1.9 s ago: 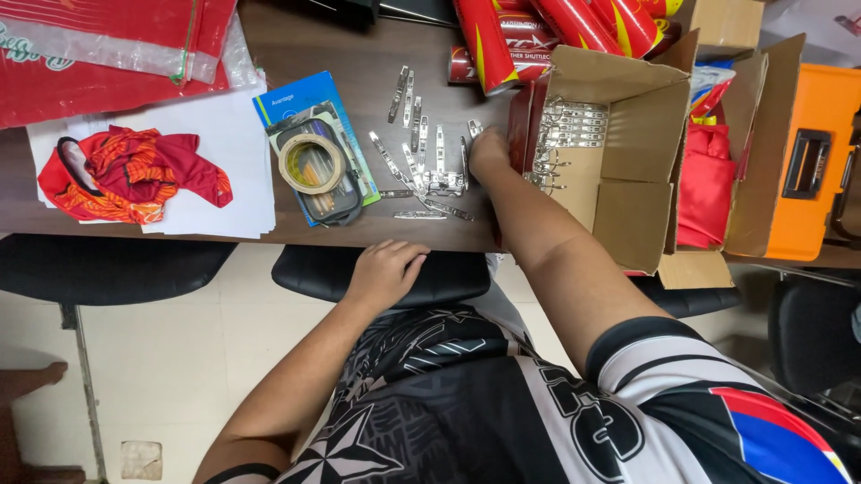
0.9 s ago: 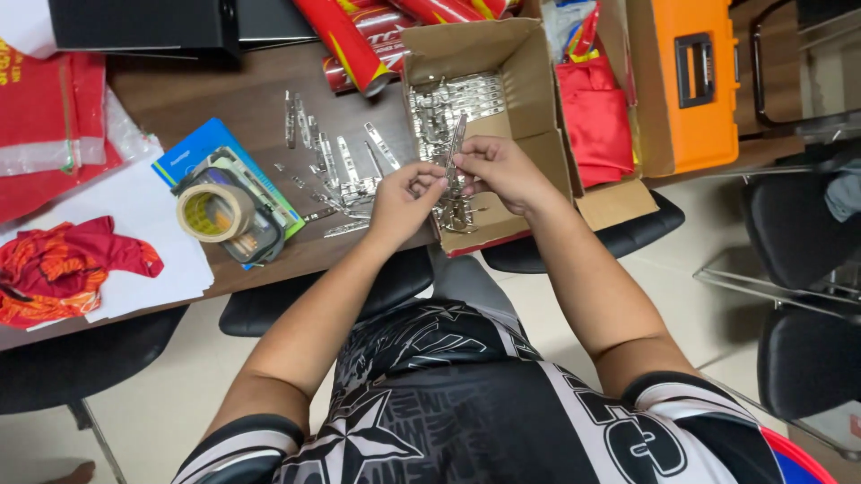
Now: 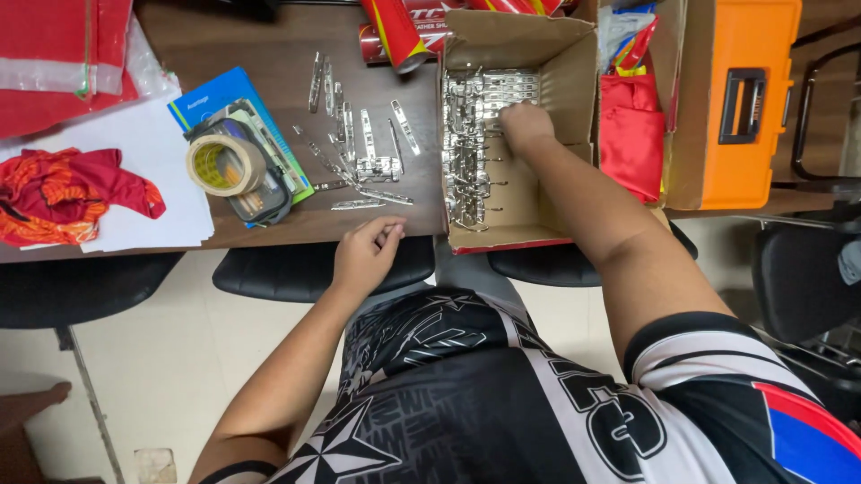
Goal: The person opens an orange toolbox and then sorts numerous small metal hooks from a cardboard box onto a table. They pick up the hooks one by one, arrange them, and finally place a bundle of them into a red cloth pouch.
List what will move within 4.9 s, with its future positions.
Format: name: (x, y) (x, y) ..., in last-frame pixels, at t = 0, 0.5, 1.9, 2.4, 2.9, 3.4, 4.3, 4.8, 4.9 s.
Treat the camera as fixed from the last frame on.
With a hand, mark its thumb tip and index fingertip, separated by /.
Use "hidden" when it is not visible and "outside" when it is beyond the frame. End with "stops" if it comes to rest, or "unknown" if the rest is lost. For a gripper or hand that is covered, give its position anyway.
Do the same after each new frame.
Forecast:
flat silver metal strip: (405, 126) (405, 126) (405, 126) (428, 112) (462, 107) (398, 177) (512, 122) (507, 107) (509, 107)
left hand: (399, 228)/(402, 220) (403, 231)/(407, 223) (396, 224)/(400, 214) (367, 232)/(369, 222) (354, 231)/(357, 222) (388, 170)/(401, 176) (435, 185)/(427, 176) (423, 209)/(423, 201) (416, 213)/(415, 207)
right hand: (515, 125)/(512, 124) (518, 123)/(514, 123) (475, 90)/(474, 81) (433, 126)/(436, 120) (463, 121)/(470, 109) (403, 183)/(392, 167) (517, 135)/(509, 127) (512, 116)/(512, 114) (516, 117)/(515, 116)

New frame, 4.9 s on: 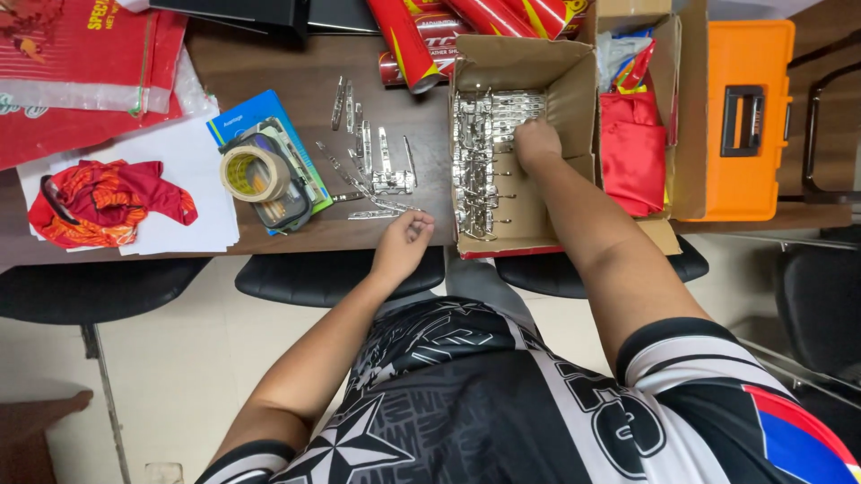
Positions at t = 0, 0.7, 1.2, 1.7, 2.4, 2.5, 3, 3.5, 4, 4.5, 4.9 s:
flat silver metal strip: (385, 151) (385, 151) (385, 151) (401, 137) (416, 120) (418, 125) (503, 147) (535, 156) (532, 152) (544, 143) hidden
left hand: (432, 229)/(431, 222) (412, 236)/(413, 229) (409, 235)/(409, 229) (393, 235)/(394, 230) (391, 221)/(391, 215) (402, 201)/(400, 192) (493, 187)/(490, 172) (483, 202)/(482, 187) (456, 222)/(458, 212) (447, 228)/(450, 219) (445, 229)/(446, 219)
right hand: (527, 139)/(525, 139) (535, 141)/(532, 141) (543, 124)/(540, 119) (408, 133)/(406, 127) (423, 127)/(435, 122) (426, 124)/(435, 119) (503, 169)/(502, 151) (528, 162)/(531, 154) (537, 161)/(530, 162) (554, 150)/(546, 146) (553, 147)/(551, 141)

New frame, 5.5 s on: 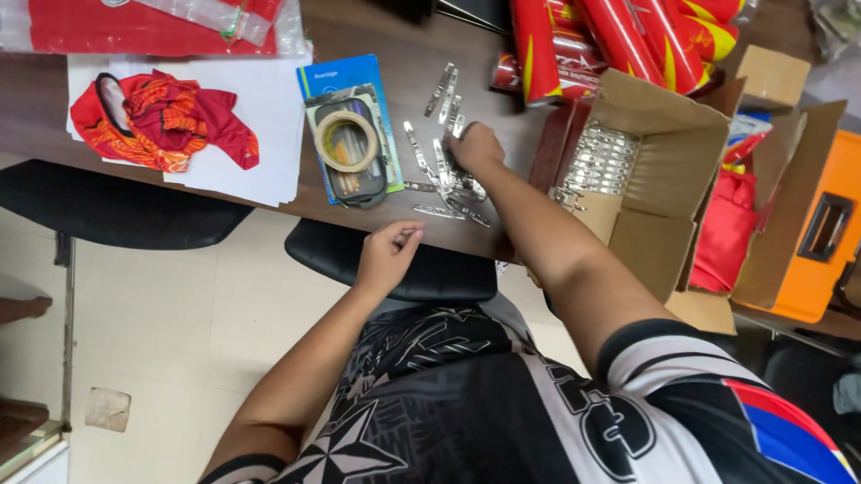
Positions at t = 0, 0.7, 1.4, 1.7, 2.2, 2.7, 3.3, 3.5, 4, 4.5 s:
flat silver metal strip: (457, 130) (468, 130) (539, 209) (561, 193) (562, 186) (564, 178) hidden hidden hidden hidden
flat silver metal strip: (452, 117) (465, 125) (538, 218) (512, 219) (499, 231) (499, 233) (538, 230) (558, 229) (606, 175) (571, 178)
left hand: (420, 234)/(421, 226) (429, 200)/(431, 190) (499, 196)/(497, 192) (474, 197)/(473, 194) (464, 206)/(462, 204) (465, 211)/(466, 207) (495, 212)/(496, 209) (505, 213)/(506, 210) (495, 210)/(495, 193) (476, 209)/(477, 198)
right hand: (446, 138)/(462, 139) (464, 122)/(476, 125) (542, 217)/(544, 202) (562, 196)/(561, 190) (563, 188)/(555, 189) (573, 183)/(566, 184) (530, 198)/(528, 192) (520, 213)/(514, 202) (564, 158)/(567, 144) (560, 160)/(565, 155)

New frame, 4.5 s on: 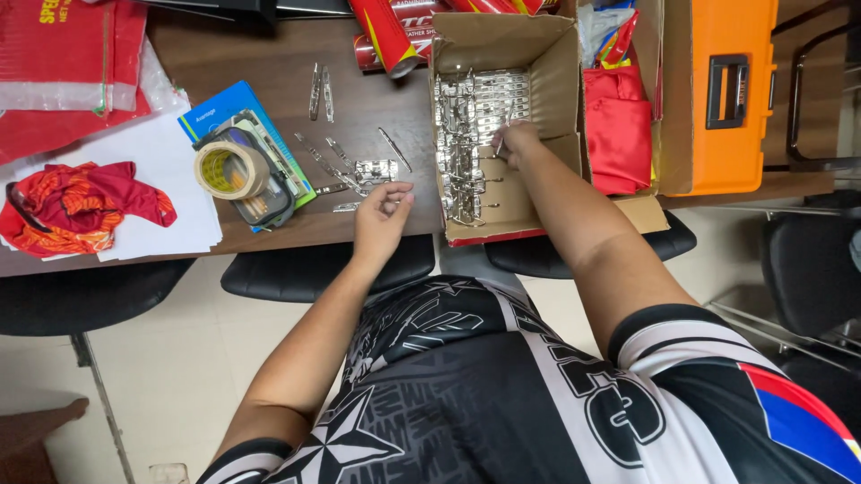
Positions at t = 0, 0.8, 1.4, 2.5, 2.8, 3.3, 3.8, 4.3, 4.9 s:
flat silver metal strip: (342, 156) (342, 156) (342, 156) (342, 156) (342, 156) (343, 121) (365, 135) (462, 148) (461, 174)
left hand: (411, 198)/(410, 187) (413, 203)/(412, 192) (411, 205)/(410, 194) (351, 193)/(349, 182) (338, 189)/(335, 175) (336, 193)/(336, 180) (401, 158)/(388, 135) (461, 166)/(457, 150) (455, 175)/(448, 159)
right hand: (504, 126)/(509, 120) (516, 148)/(512, 147) (513, 148)/(506, 149) (417, 102)/(419, 93) (358, 137)/(361, 129) (368, 131)/(380, 121) (411, 132)/(416, 123) (470, 154)/(475, 140) (470, 178)/(467, 161)

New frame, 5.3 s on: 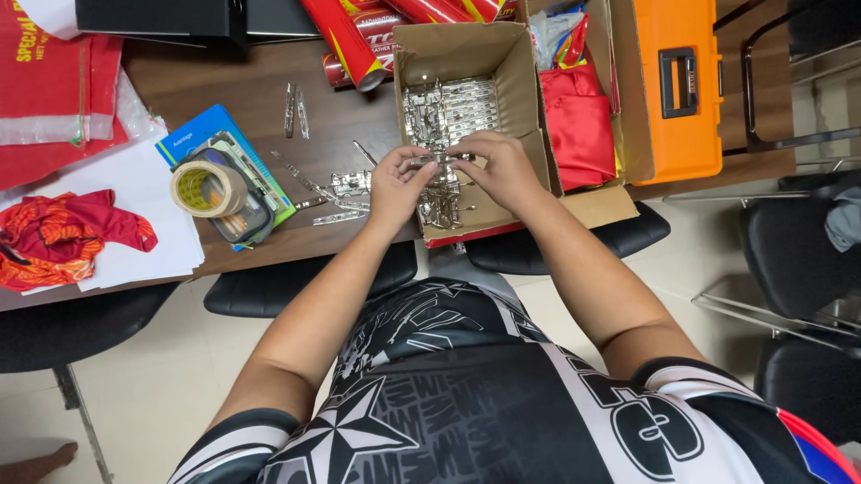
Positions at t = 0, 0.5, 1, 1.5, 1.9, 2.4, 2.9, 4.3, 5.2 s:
flat silver metal strip: (444, 159) (492, 138) (485, 141) (487, 146) (484, 143) (485, 142) (488, 143) hidden hidden
flat silver metal strip: (367, 156) (367, 156) (367, 156) (367, 156) (367, 156) (367, 156) (367, 156) (367, 156) (405, 122)
left hand: (431, 167)/(426, 153) (404, 187)/(403, 167) (399, 193)/(399, 176) (400, 193)/(401, 178) (401, 198)/(401, 181) (398, 202)/(398, 185) (398, 203)/(399, 187) (378, 208)/(378, 193) (344, 214)/(345, 200)
right hand: (457, 165)/(452, 148) (501, 139)/(495, 138) (496, 141)/(494, 138) (500, 147)/(499, 145) (498, 146)/(493, 144) (496, 141)/(494, 142) (502, 142)/(498, 142) (471, 111)/(473, 108) (418, 122)/(420, 115)

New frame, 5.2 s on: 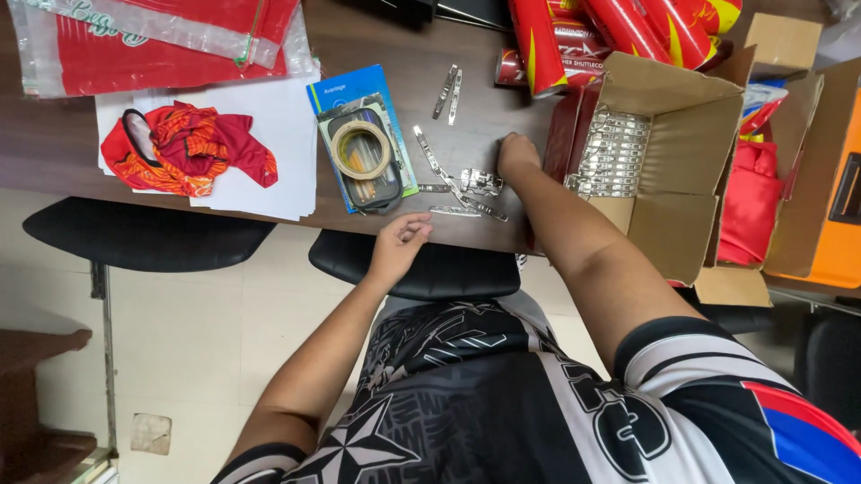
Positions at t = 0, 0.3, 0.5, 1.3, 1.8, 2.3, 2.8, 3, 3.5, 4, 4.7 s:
flat silver metal strip: (502, 151) (473, 163) (472, 197) (534, 215) (554, 203) (566, 199) (568, 197) (567, 195) hidden hidden hidden
flat silver metal strip: (486, 210) (486, 210) (486, 210) (486, 210) (486, 210) (486, 210) (486, 210) (486, 210) (486, 210) (468, 215) (461, 211)
left hand: (428, 231)/(430, 217) (441, 217)/(443, 203) (465, 204)/(466, 195) (514, 219)/(518, 213) (494, 238)/(500, 225) (485, 239)/(491, 226) (478, 237)/(483, 225) (477, 238)/(482, 226) (456, 237)/(461, 225) (417, 232)/(422, 220) (435, 210)/(440, 206)
right hand: (509, 151)/(510, 144) (476, 163)/(478, 153) (481, 208)/(485, 200) (563, 228)/(563, 216) (565, 208)/(562, 205) (576, 200)/(572, 198) (574, 201)/(570, 197) (576, 198)/(573, 193) (586, 181)/(593, 178) (481, 208)/(481, 208) (474, 218)/(480, 212)

